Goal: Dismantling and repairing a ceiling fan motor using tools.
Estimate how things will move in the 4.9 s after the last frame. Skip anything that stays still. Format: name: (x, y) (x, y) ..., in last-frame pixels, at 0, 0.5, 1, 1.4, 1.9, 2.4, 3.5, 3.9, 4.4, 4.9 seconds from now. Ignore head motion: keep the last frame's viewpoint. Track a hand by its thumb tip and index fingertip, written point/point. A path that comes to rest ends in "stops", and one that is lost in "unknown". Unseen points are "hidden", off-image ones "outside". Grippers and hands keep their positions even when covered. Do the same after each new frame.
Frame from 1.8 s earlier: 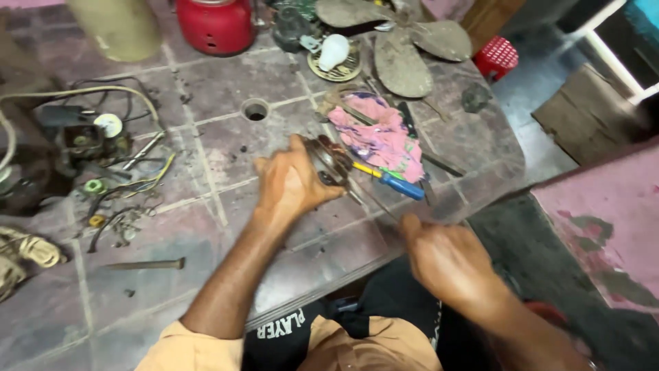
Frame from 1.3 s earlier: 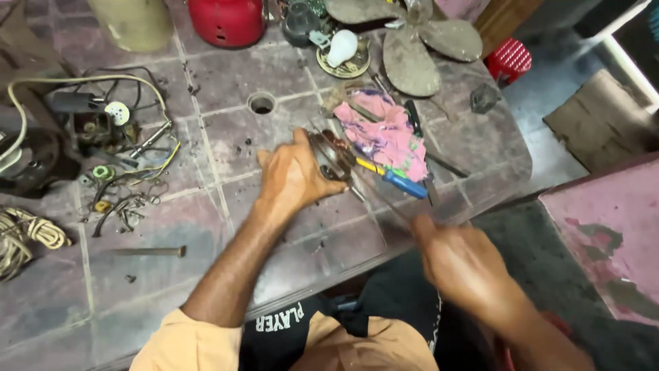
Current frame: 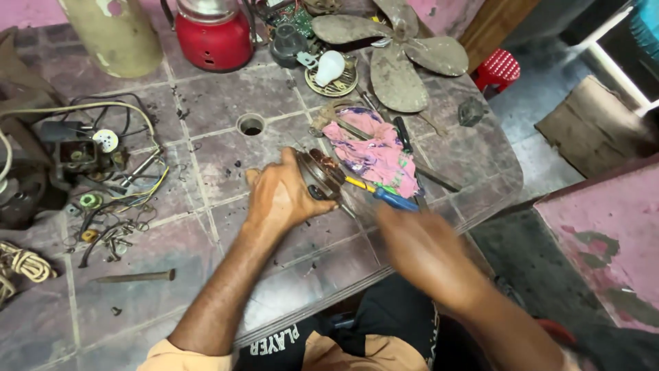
long rusty hacksaw blade: (348, 191) (355, 200) (340, 180) (352, 194) (306, 165) (316, 110) (354, 92) (348, 96) (298, 125) (297, 139)
left hand: (335, 206)/(293, 162) (336, 207)/(293, 154) (335, 199)/(291, 157) (335, 200)/(289, 158) (332, 207)/(288, 164) (335, 206)/(296, 157) (332, 202)/(284, 149) stops
right hand: (389, 228)/(386, 219) (397, 246)/(401, 230) (392, 221)/(397, 218) (405, 237)/(410, 234) (350, 195)/(353, 194) (356, 194)/(355, 188) (349, 164)/(351, 149) (350, 163)/(350, 150) (364, 182)/(366, 181) (358, 190)/(366, 192)

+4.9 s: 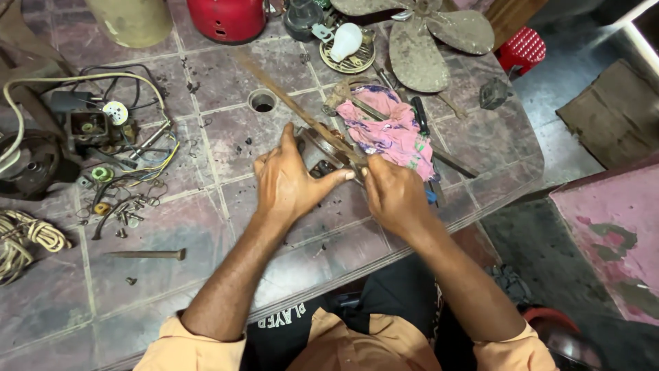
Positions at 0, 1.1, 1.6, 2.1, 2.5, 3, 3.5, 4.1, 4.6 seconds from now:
fan motor stator with copper windings: (322, 153) (351, 169) (347, 164) (319, 157) (318, 158) (328, 163) (325, 170) (325, 170) (317, 161)
long rusty hacksaw blade: (304, 115) (358, 145) (357, 158) (305, 139) (343, 169) (339, 175) (318, 161) (319, 160) (294, 136)
left hand: (350, 179)/(287, 123) (354, 202)/(332, 135) (354, 196)/(321, 132) (341, 188)/(288, 147) (339, 187)/(288, 153) (348, 192)/(297, 158) (348, 188)/(294, 158) (344, 193)/(296, 159) (347, 192)/(298, 154)
right hand: (365, 171)/(373, 174) (400, 227)/(396, 213) (395, 214)/(394, 197) (366, 184)/(367, 178) (412, 221)/(415, 220) (394, 204)/(392, 202) (380, 199)/(384, 199) (389, 205)/(388, 199) (351, 175)/(353, 172)

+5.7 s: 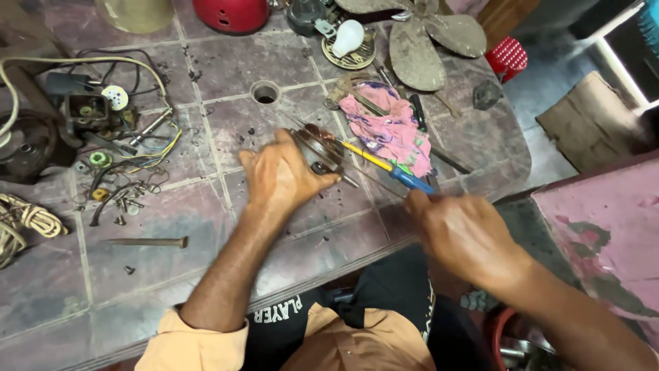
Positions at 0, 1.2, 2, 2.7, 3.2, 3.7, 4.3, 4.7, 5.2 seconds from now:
fan motor stator with copper windings: (319, 150) (322, 156) (337, 164) (314, 149) (315, 150) (318, 154) (333, 161) (327, 162) (327, 150)
long rusty hacksaw blade: (352, 165) (366, 171) (320, 133) (345, 158) (307, 131) (299, 124) (325, 146) (330, 156) (324, 143)
left hand: (336, 180)/(284, 142) (340, 183)/(289, 147) (352, 194)/(308, 144) (333, 178)/(283, 145) (337, 177)/(287, 141) (336, 182)/(291, 142) (271, 191)/(285, 155) (329, 180)/(320, 161) (334, 165)/(317, 166)
right hand: (426, 217)/(422, 206) (445, 216)/(436, 200) (374, 186)/(376, 182) (414, 204)/(415, 199) (370, 175)/(369, 169) (356, 168)/(360, 165) (352, 190)/(365, 174) (356, 203)/(359, 164) (386, 178)/(378, 172)

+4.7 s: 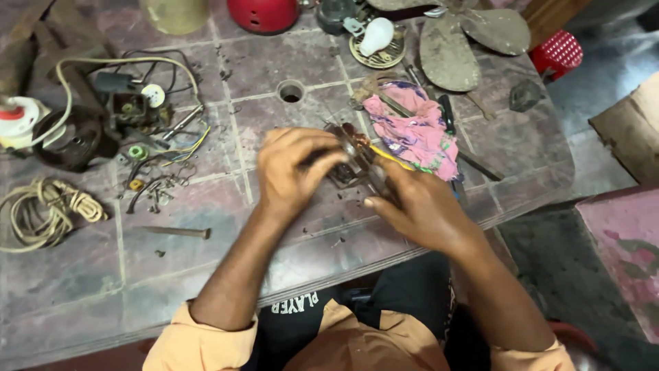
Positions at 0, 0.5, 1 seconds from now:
fan motor stator with copper windings: (347, 157) (346, 145) (345, 143)
long rusty hacksaw blade: (352, 151) (349, 139) (345, 133)
left hand: (348, 175)/(340, 156) (353, 160)/(336, 161) (351, 160)/(338, 159)
right hand: (375, 200)/(381, 161) (411, 177)/(403, 170) (408, 178)/(403, 171)

